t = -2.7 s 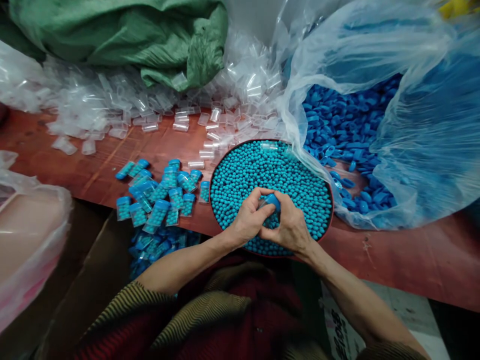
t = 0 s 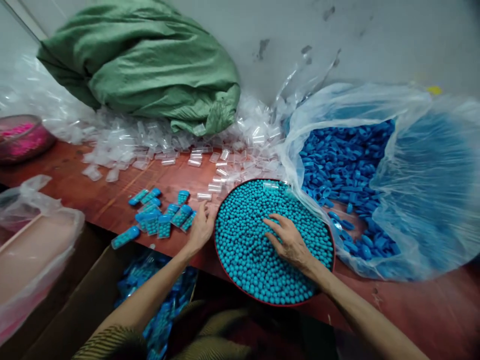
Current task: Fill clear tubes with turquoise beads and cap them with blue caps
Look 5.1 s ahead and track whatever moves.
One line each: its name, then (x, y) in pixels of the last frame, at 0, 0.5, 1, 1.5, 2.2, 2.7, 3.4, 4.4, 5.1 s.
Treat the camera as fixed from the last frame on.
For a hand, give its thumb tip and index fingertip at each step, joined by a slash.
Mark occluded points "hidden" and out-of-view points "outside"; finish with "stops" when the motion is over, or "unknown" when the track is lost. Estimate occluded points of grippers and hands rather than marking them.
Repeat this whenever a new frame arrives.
handful of empty clear tubes: (236, 168) (251, 167) (262, 167) (268, 173) (279, 205) (279, 206) (275, 200) stops
plastic bag of blue caps: (371, 180) (371, 180) (371, 180) (371, 180) (378, 173) (380, 171) (385, 168) (373, 177) (373, 177)
left hand: (214, 208)/(210, 200) (229, 171)/(222, 168) unknown
right hand: (266, 232)/(260, 219) (275, 165)/(271, 162) (274, 154)/(272, 160) (274, 170)/(271, 167) (304, 166)/(299, 162) (312, 193)/(310, 186) (307, 201)/(303, 198) (303, 221)/(300, 215) (273, 224)/(276, 222)

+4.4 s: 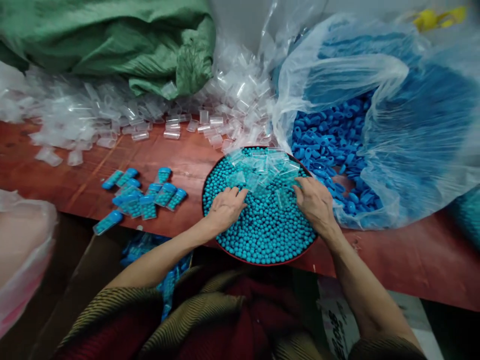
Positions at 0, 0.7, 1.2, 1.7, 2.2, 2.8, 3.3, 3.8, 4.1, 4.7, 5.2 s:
stack of clear tubes: hidden (256, 208) (257, 212) (260, 206) (258, 210) (255, 212) (255, 214) (255, 218) (254, 212) (257, 214) (257, 217)
left hand: (243, 204)/(245, 194) (252, 219)/(255, 215) (252, 220)/(256, 215) (251, 214)/(258, 212) (253, 223)/(258, 210) (264, 222)/(257, 203) (263, 221)/(256, 207) (253, 226)/(253, 214) (254, 223)/(255, 210) (254, 221)/(259, 199) (253, 225)/(260, 211)
right hand: (292, 188)/(290, 182) (262, 195)/(266, 192) (270, 212)/(263, 200) (275, 209)/(276, 203) (277, 205)/(274, 199) (265, 218)/(260, 207) (259, 223)/(257, 226) (271, 200)/(271, 189) (268, 201)/(267, 202) (275, 200)/(269, 196) (281, 191)/(278, 184)

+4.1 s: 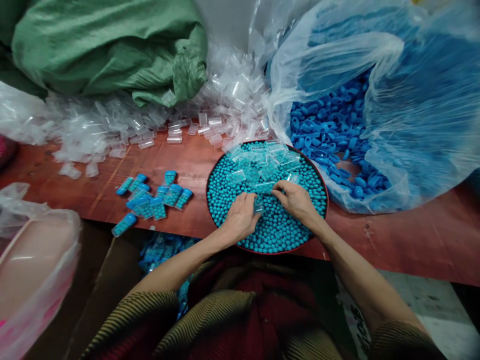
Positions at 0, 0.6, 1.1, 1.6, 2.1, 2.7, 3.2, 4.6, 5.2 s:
stack of clear tubes: (257, 204) (261, 205) (261, 209) (259, 211) (260, 211) (260, 216) (263, 211) stops
left hand: (258, 214)/(258, 202) (258, 213)/(261, 191) (257, 217)/(263, 202) (254, 219)/(260, 202) (256, 220)/(262, 196) (258, 222)/(259, 199) (259, 221)/(260, 196) (258, 223)/(262, 201) (261, 219)/(267, 190)
right hand: (270, 192)/(270, 194) (276, 190)/(270, 187) (283, 181)/(279, 175) (275, 189)/(272, 180) (263, 200)/(254, 196) (246, 180)/(237, 171) (267, 222)/(261, 213) (272, 189)/(277, 193) (270, 197)/(267, 200)

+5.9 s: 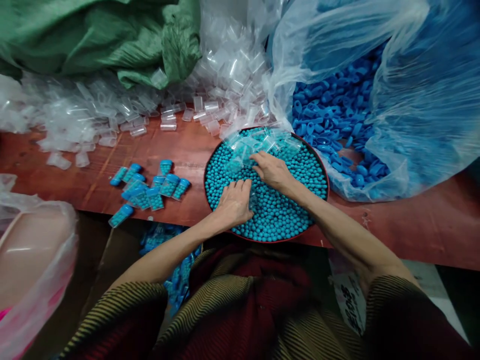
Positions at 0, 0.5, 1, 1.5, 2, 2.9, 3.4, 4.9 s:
stack of clear tubes: (252, 201) (247, 193) (246, 189) (251, 186) (257, 184) (263, 186) (260, 191) (253, 195)
left hand: (249, 209)/(250, 186) (241, 203)/(242, 186) (246, 203)/(245, 181) (251, 201)/(246, 175) (265, 197)/(256, 170) (274, 203)/(261, 169) (273, 205)/(259, 165) (255, 199)/(251, 196)
right hand: (255, 168)/(249, 163) (288, 169)/(287, 165) (286, 152)/(285, 168) (285, 154)/(275, 161) unknown

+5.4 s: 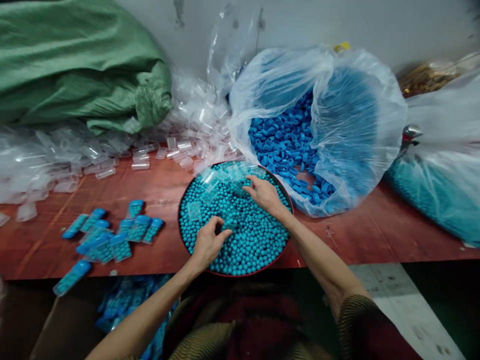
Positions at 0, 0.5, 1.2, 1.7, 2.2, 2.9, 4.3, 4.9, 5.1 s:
stack of clear tubes: (228, 224) (230, 220) (229, 224) (229, 225) (229, 223) (223, 225) (226, 239) stops
handful of blue caps: hidden (276, 158) (280, 171) (258, 183) (255, 195) stops
left hand: (229, 229)/(224, 228) (230, 230)/(226, 228) (233, 230)/(229, 225) (234, 230)/(229, 225) (234, 229)/(229, 224) (230, 227)/(223, 224) (233, 229)/(228, 224) (231, 227)/(232, 214) (230, 224)/(230, 212)
right hand: (245, 186)/(245, 180) (268, 163)/(276, 153) (277, 166)/(278, 160) (262, 191)/(256, 184) (274, 192)/(272, 190) (263, 217)/(256, 213) (243, 220)/(244, 221) (235, 226)/(233, 228) (238, 229)/(233, 225)

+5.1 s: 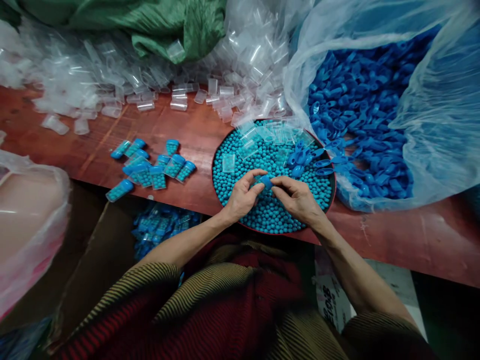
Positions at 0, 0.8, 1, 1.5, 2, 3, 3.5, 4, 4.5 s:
stack of clear tubes: (263, 195) (263, 195) (263, 195) (263, 195) (262, 180) hidden hidden hidden hidden
clear tube of turquoise beads: (260, 185) (265, 193) (264, 196) (191, 172) (200, 173) stops
blue cap: (265, 181) (267, 183) (265, 185) (199, 167) (205, 168) stops
blue cap: hidden hidden hidden hidden hidden (289, 167) (278, 178) (271, 183) (269, 182)
left hand: (266, 182)/(266, 172) (270, 192)/(270, 176) (268, 189)/(268, 179) (199, 172)/(197, 159) (252, 189)/(255, 178) (262, 185)/(260, 186) (262, 184)/(263, 183) (262, 188)/(269, 177) (264, 187)/(270, 173)
right hand: (272, 190)/(266, 185) (251, 206)/(265, 172) (250, 206)/(265, 175) (271, 192)/(269, 181) (271, 182)/(269, 170) (285, 170)/(285, 164) (279, 183)/(271, 175) (274, 188)/(282, 198) (273, 184)/(283, 195)

